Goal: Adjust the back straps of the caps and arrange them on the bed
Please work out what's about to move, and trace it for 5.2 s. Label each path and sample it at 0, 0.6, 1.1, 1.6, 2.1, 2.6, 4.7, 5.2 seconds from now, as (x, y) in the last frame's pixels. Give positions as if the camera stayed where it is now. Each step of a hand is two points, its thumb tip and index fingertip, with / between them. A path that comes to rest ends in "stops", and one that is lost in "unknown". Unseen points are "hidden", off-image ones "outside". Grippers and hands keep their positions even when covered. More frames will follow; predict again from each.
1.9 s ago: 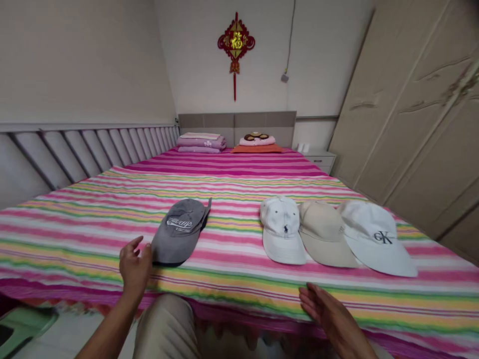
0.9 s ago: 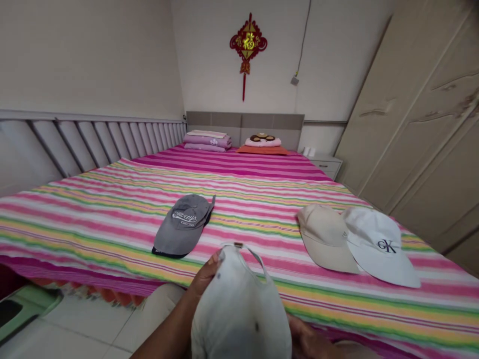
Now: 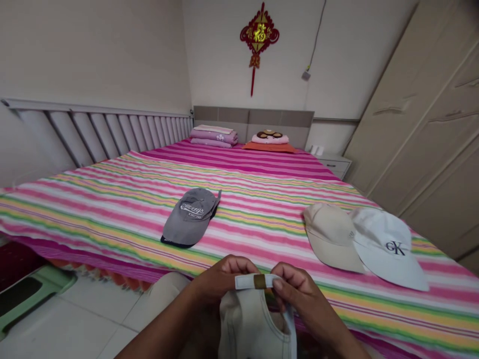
white cap with polo logo: (256, 323) (254, 333) (256, 335) (258, 326) (260, 326) (267, 318) (279, 286) (285, 269)
left hand: (257, 279)/(259, 281) (258, 286)/(258, 285) (247, 276)/(249, 276) (260, 265)/(256, 274) (255, 269)/(256, 271) (230, 280)/(228, 282) (245, 266)/(255, 265) (223, 267)/(234, 265)
right hand: (273, 279)/(275, 291) (267, 278)/(276, 292) (273, 267)/(281, 280) (267, 267)/(274, 272) (266, 259)/(273, 276) (287, 245)/(291, 255) unknown

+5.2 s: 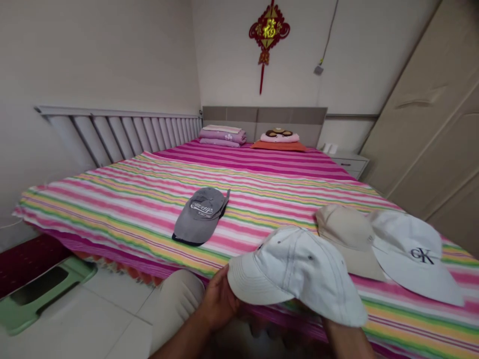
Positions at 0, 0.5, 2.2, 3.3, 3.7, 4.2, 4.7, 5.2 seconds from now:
white cap with polo logo: (296, 271) (260, 227) (199, 210) stops
beige cap: (349, 234) (349, 234) (349, 234) (283, 289) (274, 311) (272, 319) (270, 327) (273, 330)
left hand: (232, 267)/(244, 265) (209, 231)/(219, 219) (183, 249)/(185, 252) (259, 250)/(265, 235) (265, 260)/(271, 265) (267, 279)/(268, 272) (271, 283)/(271, 278) (272, 287)/(269, 285)

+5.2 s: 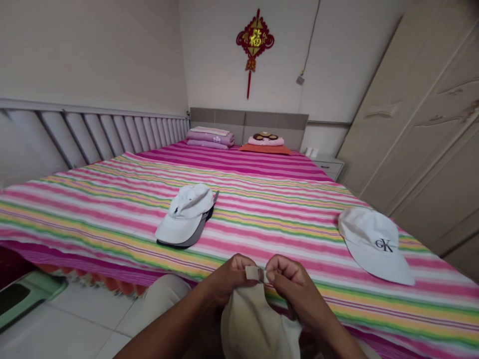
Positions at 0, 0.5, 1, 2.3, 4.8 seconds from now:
beige cap: (257, 323) (256, 317) (255, 315) (267, 290) (183, 210)
white CK cap: (375, 243) (375, 243) (375, 243) (375, 243) (379, 235)
left hand: (257, 283)/(255, 281) (253, 263)/(251, 271) (260, 267)/(257, 274) (215, 304)/(227, 292) (187, 272)/(187, 282)
right hand: (266, 269)/(271, 280) (285, 248)/(289, 259) (266, 261)/(270, 274) (303, 254)/(296, 246) (385, 266)/(394, 264)

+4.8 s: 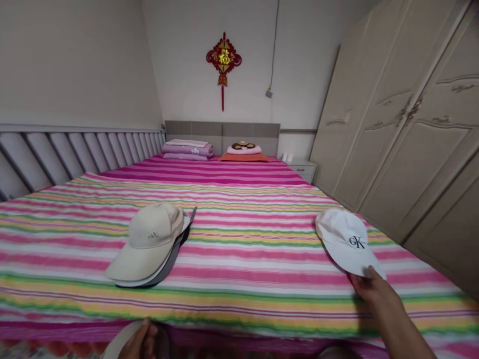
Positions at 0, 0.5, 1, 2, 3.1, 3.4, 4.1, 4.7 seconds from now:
white CK cap: (349, 240) (276, 252) (240, 355) outside outside outside outside outside
left hand: (155, 319)/(155, 332) (208, 286)/(227, 282) (213, 315)/(226, 300) (231, 332)/(238, 330) (227, 327)/(231, 326) (222, 337)/(229, 328) (203, 326)/(207, 312) (205, 304)/(209, 295)
right hand: (361, 268)/(367, 265) (289, 307)/(289, 296) (277, 327)/(280, 345) (235, 302)/(245, 308) (225, 320)/(223, 316) (229, 308)/(241, 317) (241, 292)/(248, 301) (234, 353)/outside

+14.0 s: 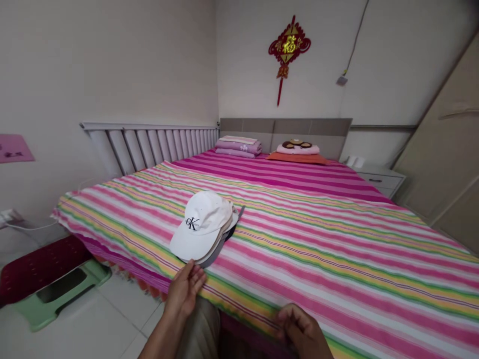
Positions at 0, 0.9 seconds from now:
white CK cap: (201, 223) (206, 207)
left hand: (195, 261)/(194, 263) (203, 243)/(196, 231)

